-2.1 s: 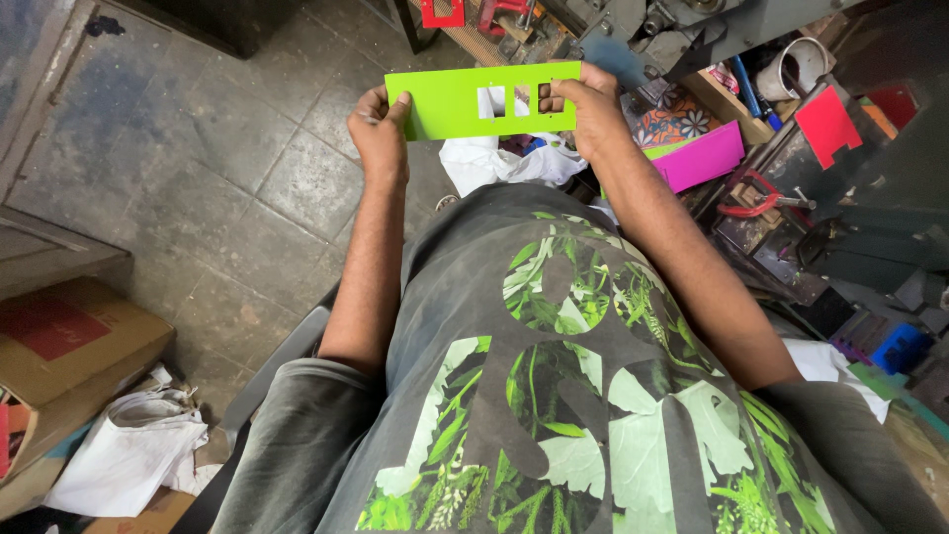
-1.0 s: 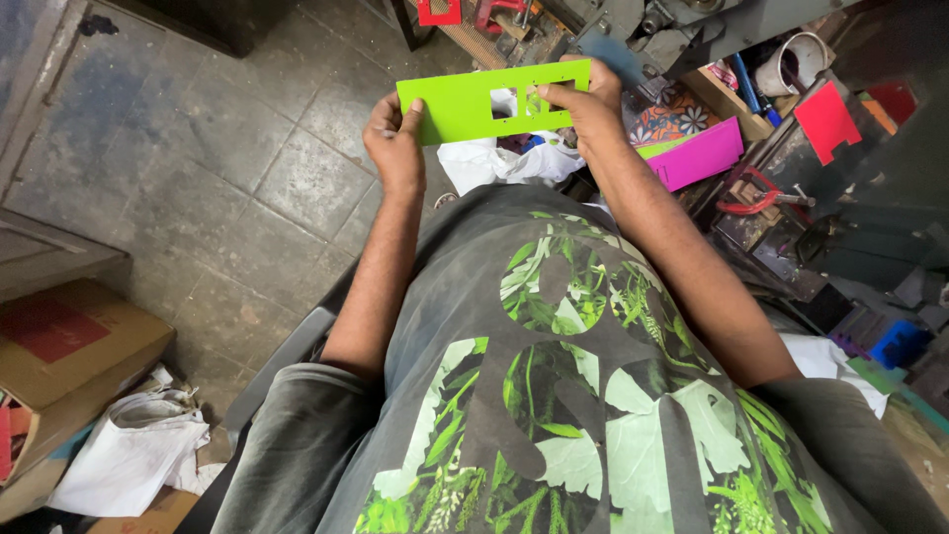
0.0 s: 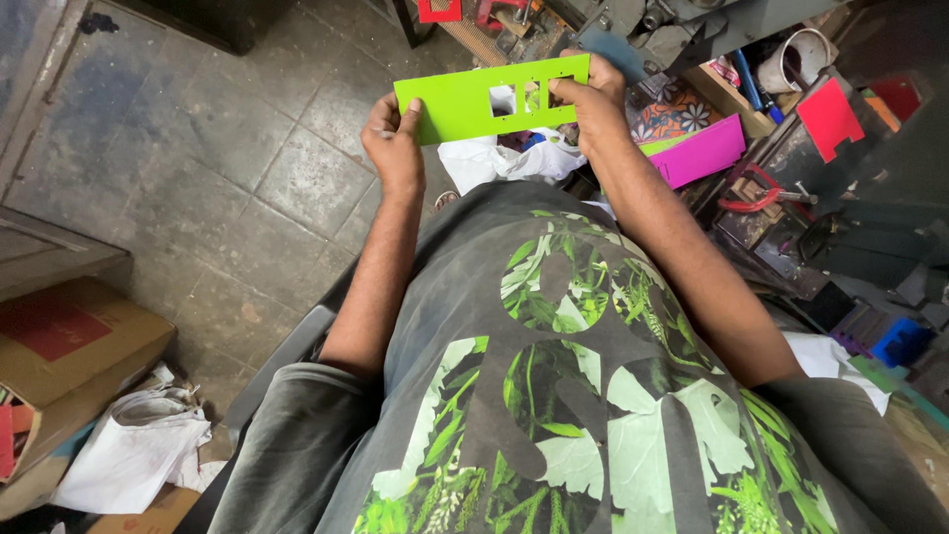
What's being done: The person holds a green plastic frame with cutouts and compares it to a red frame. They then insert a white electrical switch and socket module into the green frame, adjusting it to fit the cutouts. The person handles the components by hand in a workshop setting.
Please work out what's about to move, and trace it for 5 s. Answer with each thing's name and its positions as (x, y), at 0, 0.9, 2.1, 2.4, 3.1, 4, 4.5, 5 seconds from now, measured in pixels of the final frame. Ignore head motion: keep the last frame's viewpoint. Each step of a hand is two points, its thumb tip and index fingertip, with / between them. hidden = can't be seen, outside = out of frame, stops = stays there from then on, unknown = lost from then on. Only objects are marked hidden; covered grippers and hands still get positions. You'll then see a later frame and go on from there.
right hand: (555, 84)/(562, 57) (549, 88)/(564, 56) (553, 83)/(564, 52) (557, 82)/(566, 53) (524, 91)/(574, 39) (535, 91)/(575, 43) stops

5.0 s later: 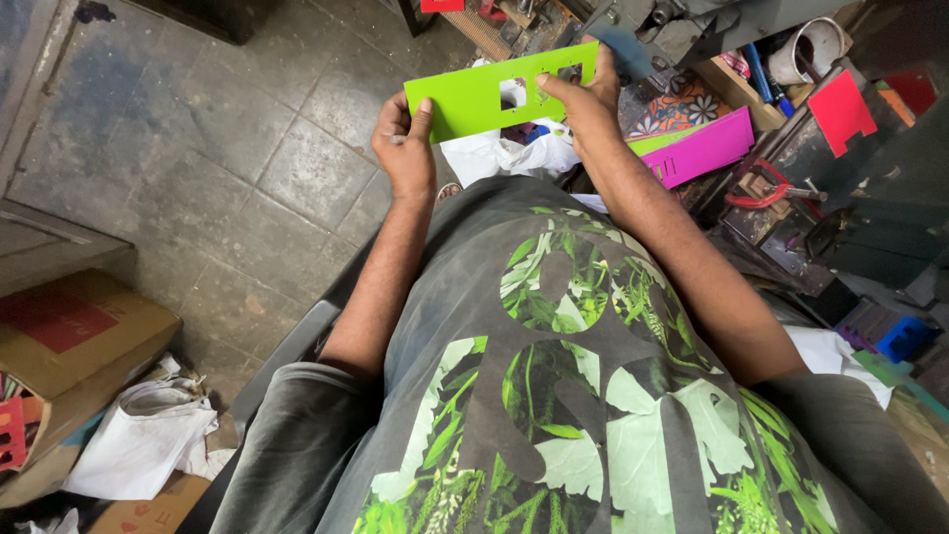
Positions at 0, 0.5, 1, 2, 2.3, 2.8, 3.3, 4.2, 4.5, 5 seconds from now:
green plastic frame with three cutouts: (501, 92) (490, 97) (483, 112) (661, 225) (690, 217) (698, 207) (672, 203) (647, 178) stops
left hand: (424, 102)/(421, 94) (413, 102)/(412, 96) (394, 107)/(404, 105) (442, 196)/(440, 197) (449, 182)/(448, 181) (445, 197)/(445, 197) (528, 147)/(527, 142) (581, 136)/(587, 125) (579, 139)/(585, 127) (572, 137)/(576, 128)
right hand: (543, 80)/(578, 37) (542, 86)/(556, 58) (554, 101)/(549, 91) (694, 277)/(695, 269) (703, 279)/(709, 269) (712, 271)/(716, 261) (735, 246)/(727, 234) (721, 224)/(718, 212) (718, 225)/(714, 214) (715, 222)/(710, 212)

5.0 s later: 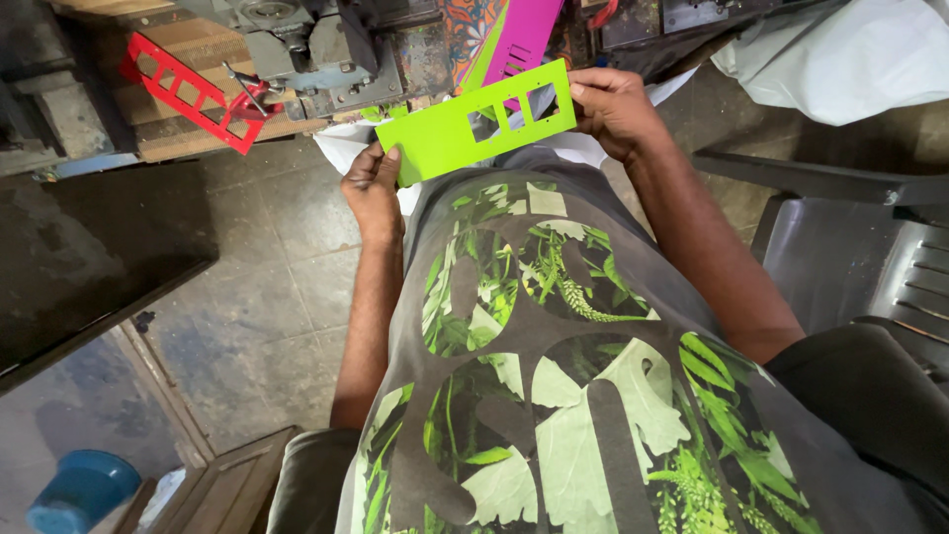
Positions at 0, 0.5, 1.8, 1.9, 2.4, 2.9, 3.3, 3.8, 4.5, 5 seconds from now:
green plastic frame with three cutouts: (476, 122) (474, 126) (483, 137) (491, 137) (508, 135) (399, 302) (522, 389) (478, 393) (225, 293) (187, 217)
red plastic frame with five cutouts: (193, 92) (193, 92) (193, 92) (193, 92) (193, 92) (193, 92) (206, 139) (189, 186) (150, 251) (106, 341)
left hand: (394, 151)/(391, 140) (383, 153)/(389, 146) (400, 154)/(401, 146) (409, 155)/(410, 149) (466, 162)/(418, 117) (404, 309)/(399, 316) (522, 395)/(535, 403) (476, 395)/(489, 403) (219, 322)/(232, 305) (174, 263)/(178, 224)
right hand: (574, 85)/(563, 80) (572, 86)/(559, 83) (567, 110)/(563, 104) (575, 114)/(572, 108) (569, 102)/(561, 98) (392, 188)/(381, 176) (283, 155)/(247, 137) (301, 189)/(278, 181) (308, 163)/(296, 159) (336, 260)/(305, 271)

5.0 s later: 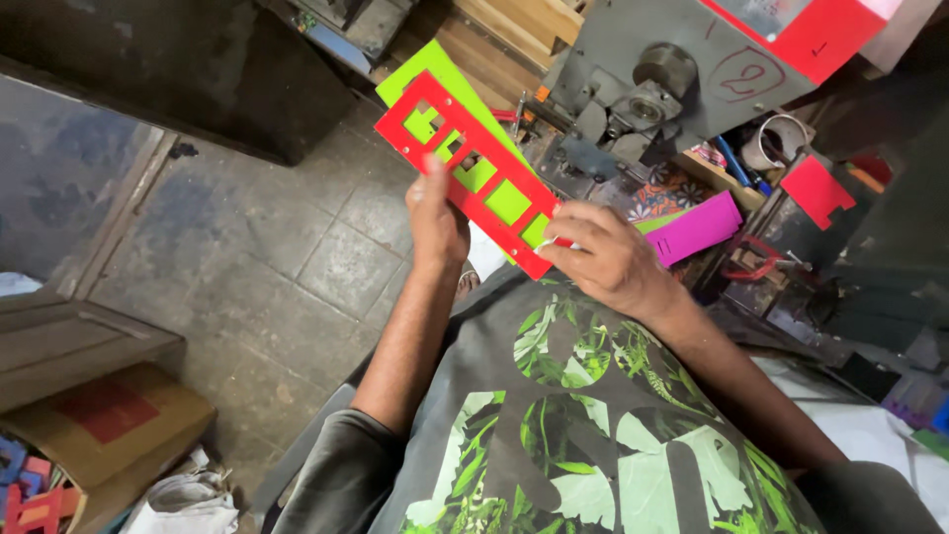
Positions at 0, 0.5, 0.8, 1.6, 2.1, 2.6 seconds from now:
green plastic frame with three cutouts: (469, 145) (515, 145) (528, 155) (578, 192) (616, 211) (608, 213)
red plastic frame with five cutouts: (474, 175) (526, 164) (541, 172) (596, 194) (635, 209) (629, 210)
left hand: (430, 160)/(454, 142) (485, 160)/(504, 148) (504, 180)/(526, 169) (483, 138)/(492, 119) (526, 172)/(527, 173) (524, 182)/(535, 158)
right hand: (551, 260)/(541, 248) (577, 215)/(585, 190) (600, 208)/(604, 195) (638, 227)/(646, 209) (670, 225)/(686, 196) (669, 211)/(702, 176)

